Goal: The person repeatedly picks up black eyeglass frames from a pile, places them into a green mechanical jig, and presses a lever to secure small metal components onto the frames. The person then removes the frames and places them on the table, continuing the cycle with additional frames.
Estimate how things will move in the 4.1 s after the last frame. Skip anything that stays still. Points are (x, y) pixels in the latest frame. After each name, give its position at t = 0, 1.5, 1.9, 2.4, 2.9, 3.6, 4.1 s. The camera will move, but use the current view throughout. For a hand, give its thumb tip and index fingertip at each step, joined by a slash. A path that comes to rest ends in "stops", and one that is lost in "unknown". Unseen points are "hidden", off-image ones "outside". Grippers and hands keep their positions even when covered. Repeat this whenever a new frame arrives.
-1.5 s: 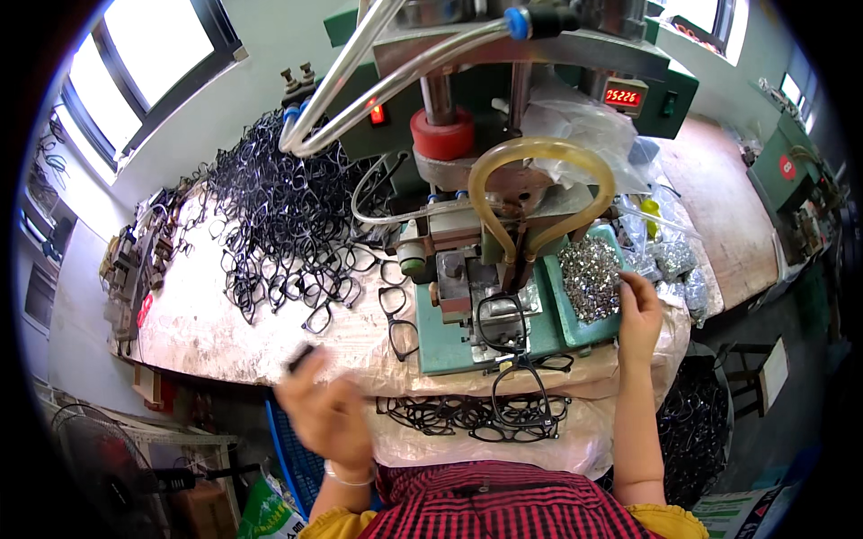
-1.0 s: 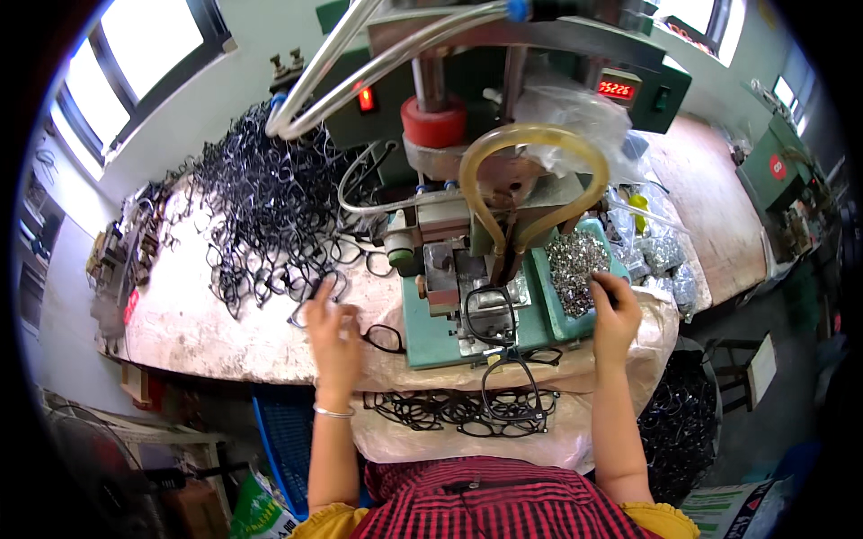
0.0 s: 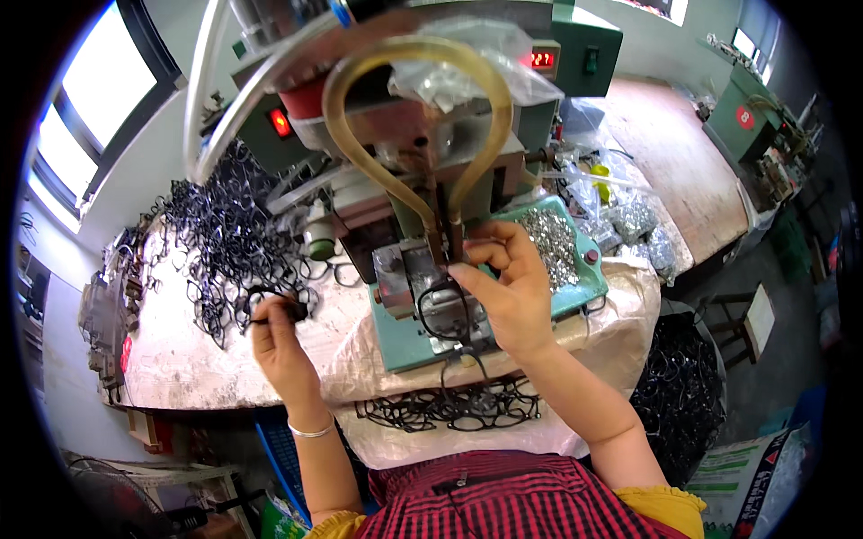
black eyeglass frame: (276, 306) (305, 259) (331, 297) (461, 347) stops
black eyeglass frame: hidden hidden hidden hidden (289, 312) (289, 309) (311, 316)
left hand: (275, 310)/(285, 304) (309, 291)/(308, 276) (345, 316)/(352, 315) (459, 363)/(477, 343) (283, 344)/(277, 334) (302, 297)/(305, 296) (315, 320)/(316, 308)
right hand: (460, 270)/(475, 233) (457, 276)/(465, 239) (457, 292)/(465, 250) (552, 235)/(550, 229) (571, 256)/(568, 245) (571, 299)/(573, 286) (462, 269)/(474, 235)

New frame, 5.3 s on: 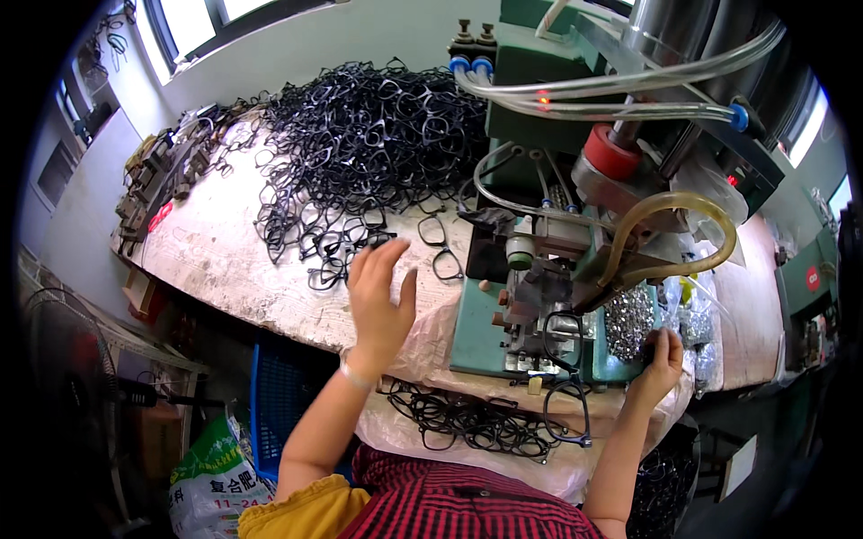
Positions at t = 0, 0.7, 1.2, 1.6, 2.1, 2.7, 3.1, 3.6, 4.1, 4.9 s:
black eyeglass frame: hidden (318, 260) (392, 269) (504, 325) (557, 381) (553, 376) (553, 376) (553, 376) hidden hidden
black eyeglass frame: hidden hidden hidden hidden hidden (350, 247) (372, 244) (434, 277) (566, 374) (551, 375)
left hand: (413, 274)/(416, 247) (317, 269)/(318, 270) (400, 279)/(407, 268) (535, 335)/(553, 321) (548, 389)/(570, 378) (362, 268)/(374, 257) (373, 245)/(373, 241) (431, 281)/(441, 271) (549, 388)/(576, 376) (374, 248)/(378, 228)
right hand: (661, 332)/(662, 324) (641, 370)/(647, 359) (578, 308)/(608, 273) (592, 329)/(611, 287) (625, 337)/(631, 334) (618, 318)/(621, 312) (632, 365)/(637, 355) (580, 308)/(610, 274) (619, 326)/(626, 315) (629, 305)/(632, 297)

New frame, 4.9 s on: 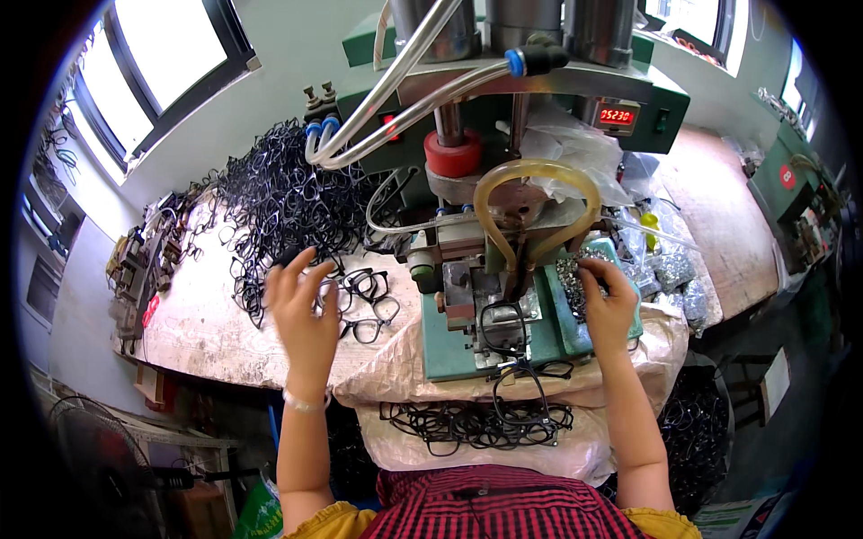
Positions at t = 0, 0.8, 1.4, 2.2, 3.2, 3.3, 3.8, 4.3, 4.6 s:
black eyeglass frame: (359, 286) (385, 304) (350, 328) (512, 363) (512, 363) (512, 363) (512, 363) hidden hidden
black eyeglass frame: hidden hidden hidden (281, 300) (290, 291) (289, 294) (356, 342) (514, 364) (510, 363)
left hand: (328, 293)/(325, 275) (368, 290)/(379, 294) (387, 300)/(424, 309) (426, 382)/(421, 366) (290, 289)/(290, 292) (300, 288)/(300, 291) (341, 343)/(350, 339) (509, 375)/(520, 362) (370, 393)/(364, 379)
right hand: (586, 274)/(586, 265) (540, 295)/(547, 278) (519, 308)/(535, 265) (609, 296)/(608, 286) (546, 292)/(552, 279) (534, 288)/(542, 272) (523, 312)/(539, 269) (592, 295)/(595, 288) (603, 303)/(606, 294)

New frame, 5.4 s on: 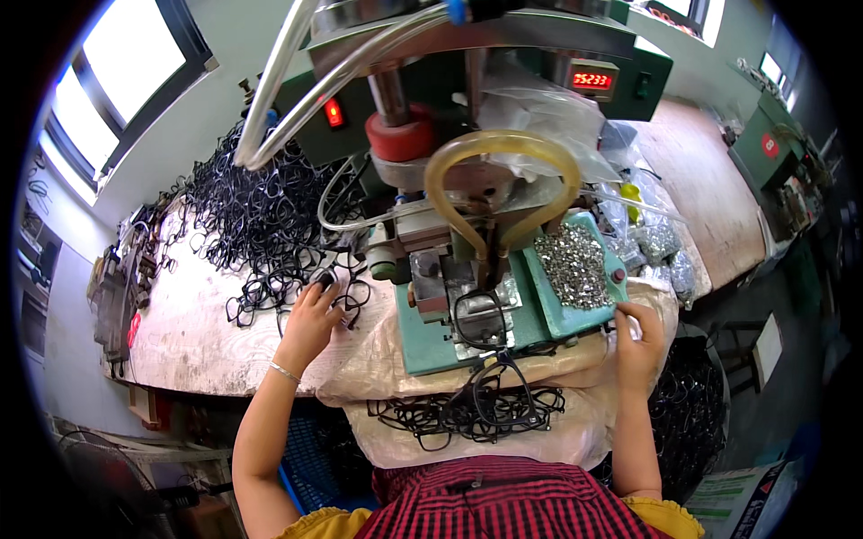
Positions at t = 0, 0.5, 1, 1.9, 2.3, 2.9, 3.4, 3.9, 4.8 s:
black eyeglass frame: (348, 302) (303, 312) (500, 396) (490, 356) (490, 356) (490, 356) hidden hidden hidden
black eyeglass frame: hidden (355, 284) (355, 284) (355, 284) (354, 288) (346, 303) (485, 346) (484, 352) (515, 349)
left hand: (331, 317)/(335, 315) (286, 298)/(289, 285) (491, 336)/(508, 366) (319, 308)/(317, 291) (360, 307)/(356, 305) (336, 303)/(344, 296) (491, 370)/(502, 355) (471, 395)/(479, 382) (363, 292)/(349, 299)
right hand: (621, 319)/(622, 311) (506, 277)/(524, 245) (552, 271)/(553, 252) (584, 254)/(585, 245) (611, 297)/(614, 287) (501, 281)/(519, 242) (553, 272)/(558, 253) (556, 250)/(556, 241) (605, 302)/(606, 290)

